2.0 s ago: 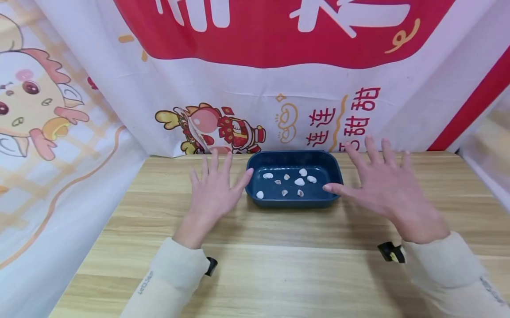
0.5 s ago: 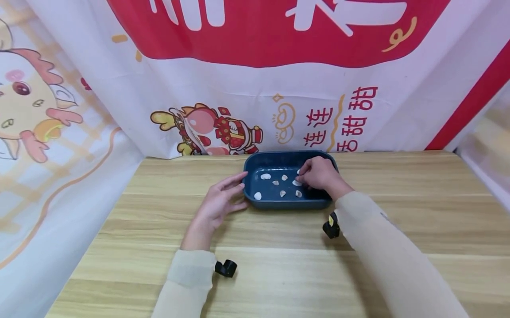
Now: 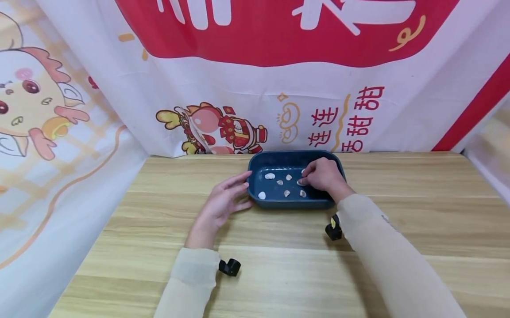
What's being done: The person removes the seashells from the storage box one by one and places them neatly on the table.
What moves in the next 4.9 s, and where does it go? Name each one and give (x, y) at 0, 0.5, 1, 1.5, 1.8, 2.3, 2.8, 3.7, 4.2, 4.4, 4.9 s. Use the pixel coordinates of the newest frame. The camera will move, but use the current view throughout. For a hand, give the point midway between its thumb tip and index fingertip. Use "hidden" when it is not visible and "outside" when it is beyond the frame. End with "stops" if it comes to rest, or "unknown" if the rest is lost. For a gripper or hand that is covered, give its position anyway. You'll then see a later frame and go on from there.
large white seashell: (300, 182) (300, 182) (300, 181) (298, 182) (297, 179) (296, 170) (296, 170) (272, 206) (264, 221) stops
right hand: (297, 179) (297, 179) (297, 179) (296, 179) (295, 177) (295, 167) (294, 167) (270, 206) (262, 218) stops

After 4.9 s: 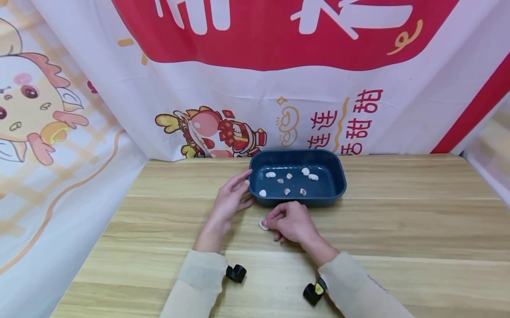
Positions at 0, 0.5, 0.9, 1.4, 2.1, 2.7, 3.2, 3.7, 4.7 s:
right hand: (261, 222) (260, 221) (260, 221) (260, 220) (264, 220) (281, 217) (298, 202) (298, 179) (297, 189)

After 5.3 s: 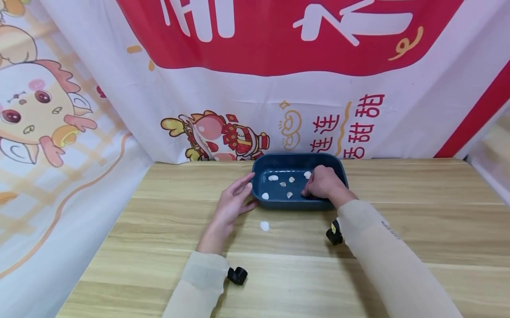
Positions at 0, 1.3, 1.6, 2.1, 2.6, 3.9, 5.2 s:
small beige seashell: (303, 193) (303, 193) (302, 193) (302, 193) (302, 192) (299, 182) (300, 200)
right hand: (301, 192) (300, 191) (300, 191) (299, 190) (299, 190) (298, 181) (298, 196)

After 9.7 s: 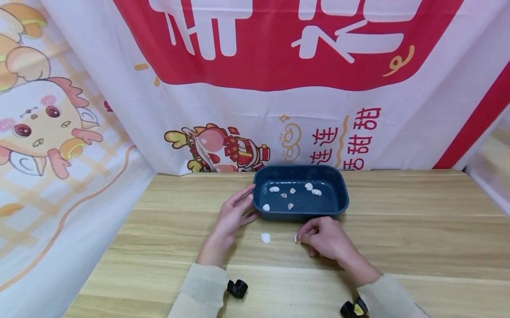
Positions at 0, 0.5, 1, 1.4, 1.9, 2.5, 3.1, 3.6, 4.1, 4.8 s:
right hand: (295, 236) (296, 236) (297, 237) (301, 232) (297, 204) (289, 199) (285, 202) (287, 204) (289, 201) (289, 199)

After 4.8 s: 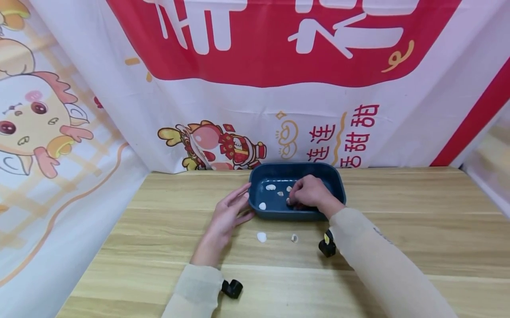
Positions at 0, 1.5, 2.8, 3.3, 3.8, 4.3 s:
small beige seashell: (288, 201) (295, 207) (323, 239) stops
right hand: (286, 198) (292, 203) (318, 238) stops

